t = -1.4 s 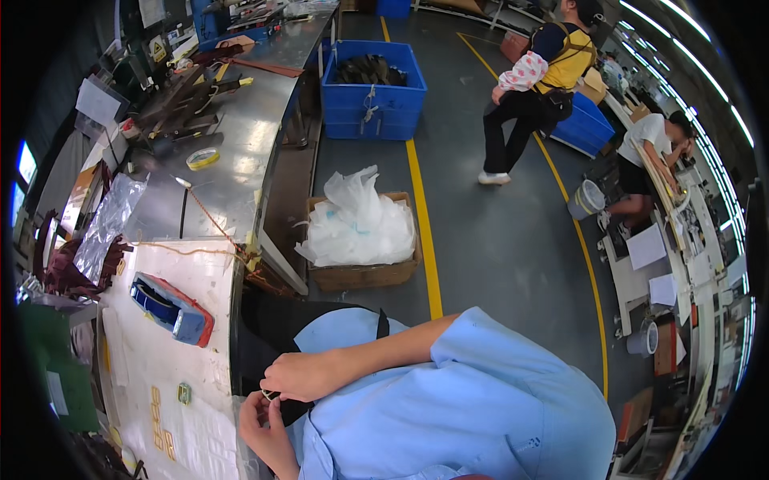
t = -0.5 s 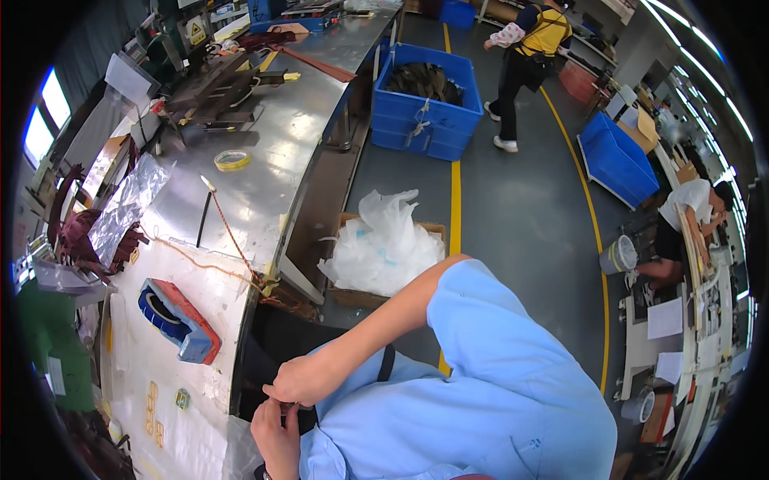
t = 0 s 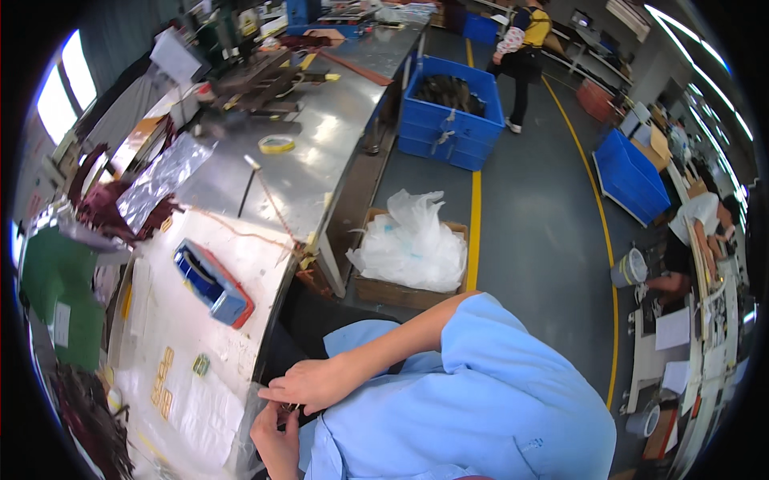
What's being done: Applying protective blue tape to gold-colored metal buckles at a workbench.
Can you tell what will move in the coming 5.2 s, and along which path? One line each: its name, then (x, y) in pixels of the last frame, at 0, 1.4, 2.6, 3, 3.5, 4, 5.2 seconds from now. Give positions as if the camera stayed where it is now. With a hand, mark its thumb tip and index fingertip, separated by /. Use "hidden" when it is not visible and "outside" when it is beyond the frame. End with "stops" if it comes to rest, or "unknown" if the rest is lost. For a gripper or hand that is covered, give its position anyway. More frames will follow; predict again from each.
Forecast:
gold metal buckle: (286, 409) (199, 351) stops
gold metal buckle: (167, 398) (167, 398) hidden hidden (161, 382) (240, 375) (293, 360)
strip of translucent blue tape: hidden hidden hidden (283, 328) (279, 335) (286, 340) (267, 327)
left hand: (295, 412)/(286, 403) (202, 354)/(190, 340) (190, 269)/(179, 247) (137, 334)/(137, 330) (169, 385)/(167, 382) (242, 382)/(244, 376) (293, 360)/(298, 356)
right hand: (307, 410)/(265, 390) (254, 266)/(250, 263) (302, 357)/(306, 356) (310, 358)/(311, 357) (306, 368)/(308, 372) (310, 364)/(310, 367) (307, 354)/(300, 366)

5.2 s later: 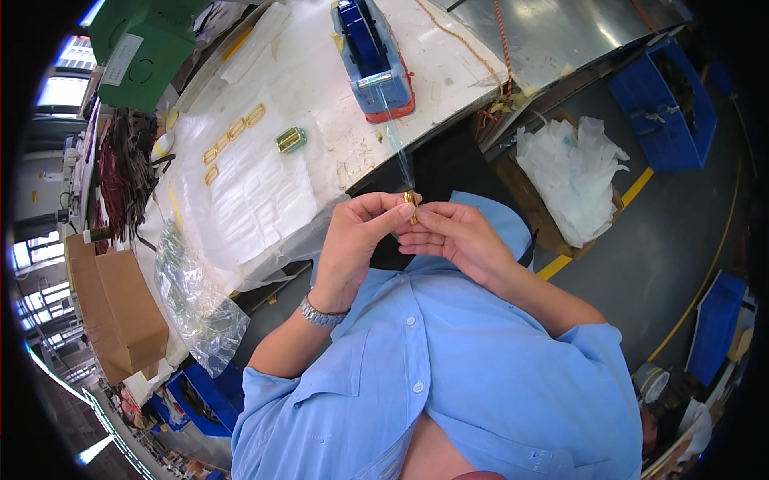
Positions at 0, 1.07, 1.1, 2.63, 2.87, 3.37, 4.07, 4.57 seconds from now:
gold metal buckle: (410, 208) (412, 200) (411, 200) (394, 162) (390, 158) (393, 139) (382, 114) (392, 134)
strip of translucent blue tape: (398, 150) (399, 146) (399, 145) (387, 133) (382, 129) hidden hidden hidden
left hand: (407, 205)/(412, 204) (408, 197)/(421, 206) (407, 196)/(420, 205) (388, 154)/(389, 170) (387, 149)/(382, 168) (370, 145)/(370, 155) (383, 123)/(385, 130) (392, 128)/(398, 149)
right hand: (424, 208)/(405, 214) (422, 228)/(422, 210) (421, 224)/(421, 201) (402, 191)/(394, 171) (392, 179)/(387, 133) (387, 152)/(387, 137) (394, 122)/(384, 112) (392, 144)/(384, 145)

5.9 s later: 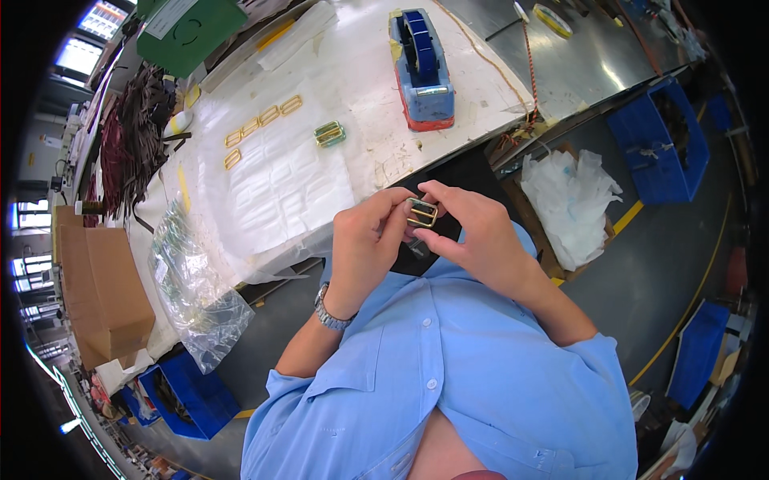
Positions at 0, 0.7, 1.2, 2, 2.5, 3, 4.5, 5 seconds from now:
gold metal buckle: (421, 214) (395, 209) (325, 128) stops
gold metal buckle: (233, 158) (233, 158) (233, 158) (233, 158) (233, 158) (233, 158) (227, 157) (435, 213)
left hand: (407, 205)/(412, 199) (387, 225)/(392, 194) (318, 145)/(312, 125) (324, 147)/(319, 123) (324, 152)/(318, 121) (418, 77)/(426, 56) (226, 166)/(225, 163) (420, 215)/(425, 213)
right hand: (427, 226)/(428, 190) (408, 205)/(403, 208) (434, 184)/(423, 178) (452, 92)/(446, 87) (432, 86)/(434, 90) (430, 83)/(427, 87) (450, 220)/(445, 222) (447, 224)/(442, 222)

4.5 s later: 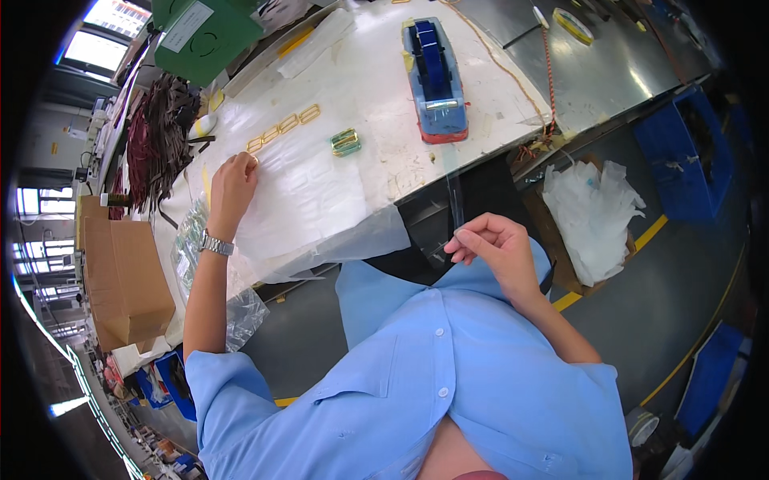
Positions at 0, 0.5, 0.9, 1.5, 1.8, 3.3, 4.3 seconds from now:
gold metal buckle: (251, 161) (445, 228) (452, 224) (452, 223) (454, 222) (450, 198) (448, 169)
strip of translucent blue tape: (454, 192) (450, 186) (448, 177) (448, 172) (449, 173) (446, 164) hidden
left hand: (251, 169)/(250, 166) (431, 229)/(437, 227) (444, 224)/(449, 221) (448, 219)/(451, 219) (440, 208)/(450, 212) (446, 212)/(448, 201) (444, 161)/(429, 178)
right hand: (463, 234)/(458, 235) (461, 238)/(456, 235) (460, 239)/(456, 235) (464, 228)/(445, 231) (466, 228)/(449, 231) (450, 208)/(444, 192) (437, 191)/(435, 157)

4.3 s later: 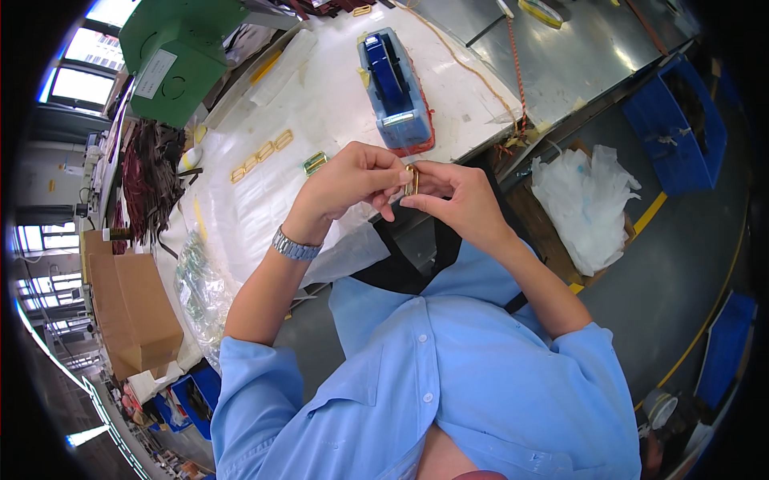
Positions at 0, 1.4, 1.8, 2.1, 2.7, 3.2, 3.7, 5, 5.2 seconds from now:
gold metal buckle: (411, 181) (402, 144) (426, 177) (427, 209) (407, 230) (406, 236) (412, 248) (337, 188) (313, 158)
left hand: (409, 173)/(397, 192) (405, 148)/(407, 157) (422, 177)/(425, 189) (411, 214)/(417, 214) (389, 218)/(402, 223) (395, 237)/(401, 222) (398, 252)/(408, 231) (336, 201)/(320, 185) (312, 169)/(297, 156)
right hand: (406, 204)/(402, 169) (408, 151)/(397, 152) (423, 192)/(416, 193) (434, 228)/(438, 213) (418, 248)/(412, 219) (416, 253)/(408, 227) (420, 254)/(419, 245) (418, 220)/(403, 228) (419, 233)/(409, 237)

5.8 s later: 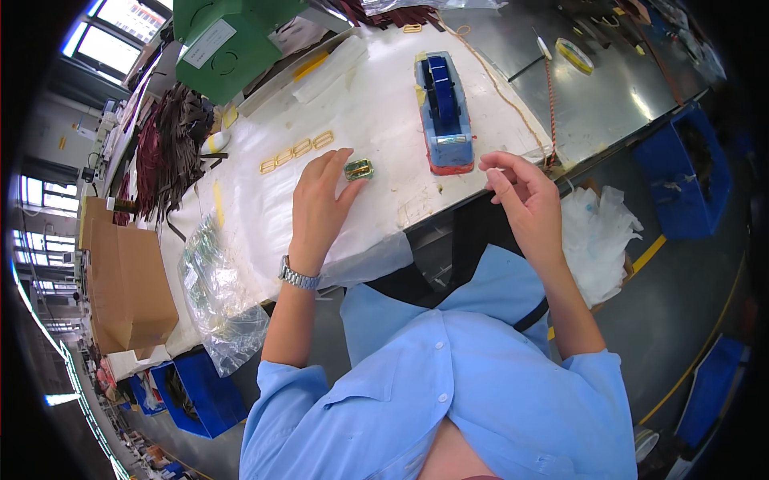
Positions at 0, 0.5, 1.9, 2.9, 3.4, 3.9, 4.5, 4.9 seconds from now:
gold metal buckle: (322, 139) (322, 139) (323, 137) (452, 232) (452, 230) (452, 229) (454, 231) (455, 223)
strip of translucent blue tape: hidden hidden (457, 204) (449, 191) (447, 189) stops
left hand: (361, 180)/(349, 152) (441, 114)/(446, 89) (324, 143)/(324, 139) (446, 238)/(449, 235) (448, 229)/(449, 232) (446, 227)/(449, 230) (448, 225)/(457, 229) (442, 220)/(453, 230)
right hand: (490, 170)/(482, 161) (446, 131)/(451, 131) (460, 237)/(453, 240) (454, 248)/(444, 237) (453, 245)/(442, 235) (461, 235)/(446, 236) (464, 237)/(449, 239) (454, 245)/(444, 246)

